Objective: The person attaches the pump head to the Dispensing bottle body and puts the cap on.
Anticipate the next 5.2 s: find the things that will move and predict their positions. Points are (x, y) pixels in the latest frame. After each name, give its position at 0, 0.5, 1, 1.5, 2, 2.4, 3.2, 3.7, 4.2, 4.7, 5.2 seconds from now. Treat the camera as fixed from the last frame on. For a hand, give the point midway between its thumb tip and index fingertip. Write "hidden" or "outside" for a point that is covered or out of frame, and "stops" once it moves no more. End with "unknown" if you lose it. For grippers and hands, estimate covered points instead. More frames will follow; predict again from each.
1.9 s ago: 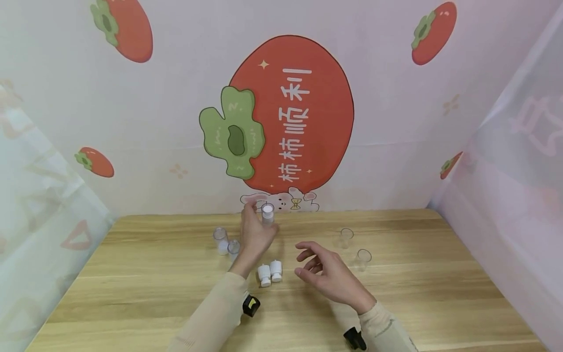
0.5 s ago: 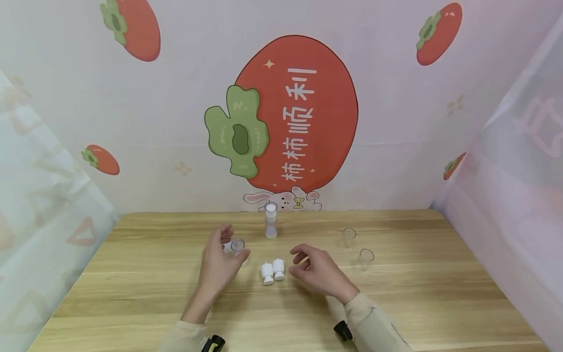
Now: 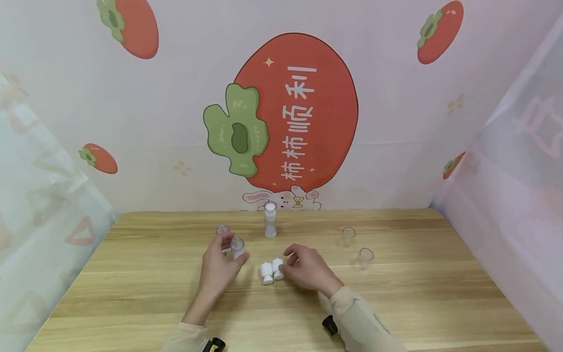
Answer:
clear bottle body: (238, 250) (238, 249) (238, 247) (243, 246) (248, 250) (251, 254) (264, 259) (267, 261) (269, 264) stops
white pump head: (278, 268) (278, 267) (280, 264) (286, 256) (292, 253) (296, 255) (297, 252) (294, 254) (291, 258) (293, 258) (289, 261)
left hand: (235, 245) (235, 247) (237, 247) (244, 245) (252, 247) (254, 251) (267, 260) (268, 263) (273, 267) stops
right hand: (278, 264) (273, 265) (274, 266) (280, 259) (282, 253) (284, 254) (284, 254) (283, 258) (280, 264) stops

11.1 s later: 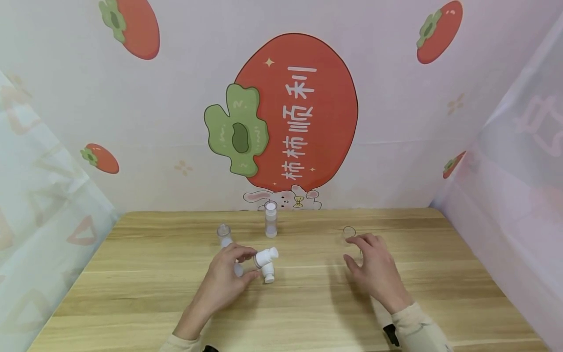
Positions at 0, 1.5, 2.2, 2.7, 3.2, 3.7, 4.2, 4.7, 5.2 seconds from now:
clear bottle body: (247, 265) (248, 266) (252, 264) (255, 264) (257, 264) (261, 264) (266, 266) stops
white pump head: (267, 256) (268, 257) (273, 256) (277, 256) (278, 256) (282, 257) (287, 260) (289, 260) (291, 257)
transparent bottle cap: hidden (363, 255) (344, 249) (327, 248) (311, 249) (301, 253) (292, 259) stops
left hand: (253, 267) (254, 267) (259, 266) (262, 265) (264, 264) (268, 266) (272, 268) (274, 267) (277, 265)
right hand: (343, 251) (357, 252) (337, 249) (325, 250) (314, 249) (304, 252) (293, 257) stops

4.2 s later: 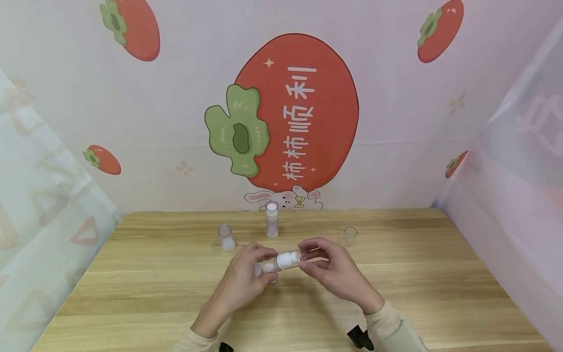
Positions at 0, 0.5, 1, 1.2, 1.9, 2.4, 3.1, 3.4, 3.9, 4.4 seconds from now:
clear bottle body: (267, 266) (269, 266) (270, 264) (271, 264) (272, 261) (277, 256) (294, 235) (296, 236) (297, 230) (298, 228)
white pump head: (288, 260) (290, 260) (291, 257) (292, 257) (292, 253) (296, 245) (298, 217) (298, 217) stops
transparent bottle cap: (292, 259) (292, 259) (292, 257) (292, 257) (294, 253) (298, 244) (298, 215) stops
left hand: (273, 268) (275, 268) (277, 266) (277, 265) (280, 261) (285, 255) (295, 229) (296, 227) (296, 223) (297, 221)
right hand: (294, 258) (292, 259) (294, 256) (294, 256) (292, 250) (300, 241) (308, 255) stops

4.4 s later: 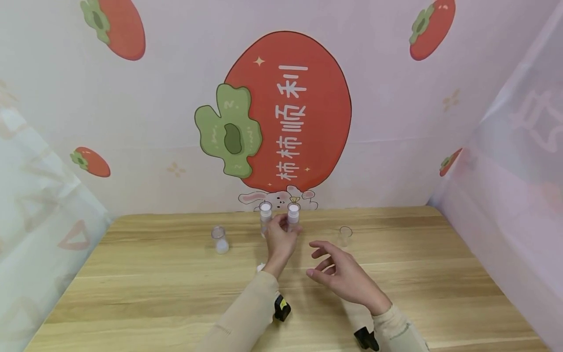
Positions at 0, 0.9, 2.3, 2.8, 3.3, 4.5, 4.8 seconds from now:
white pump head: (260, 268) (260, 268) (260, 268) (260, 268) (260, 268) (246, 272) (247, 272)
left hand: (291, 222) (291, 222) (252, 240) (225, 240) (211, 240) (216, 236) (219, 235)
right hand: (304, 259) (303, 261) (294, 272) (288, 275) (278, 274) (260, 271) (258, 271)

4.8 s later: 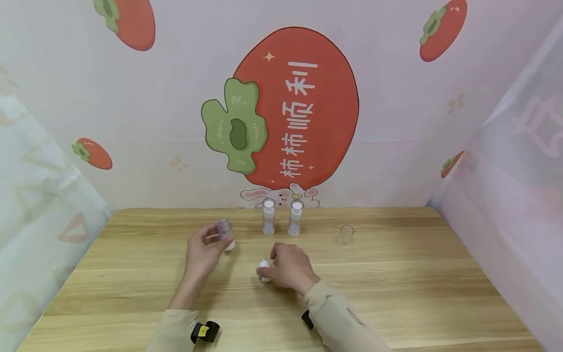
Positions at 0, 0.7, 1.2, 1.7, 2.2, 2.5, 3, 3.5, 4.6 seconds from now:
clear bottle body: (226, 235) (231, 237) (235, 239) (238, 240) (248, 243) (256, 251) (263, 257) (266, 261) (267, 263)
white pump head: (265, 270) (266, 266) (291, 259) (302, 252) (305, 250) (305, 248) (300, 249) (295, 254) (290, 259)
left hand: (222, 232) (228, 233) (234, 235) (239, 237) (251, 244) (259, 251) (266, 260) (270, 263) (271, 266)
right hand: (260, 268) (261, 269) (282, 261) (291, 254) (293, 251) (294, 249) (290, 252) (285, 257) (284, 255)

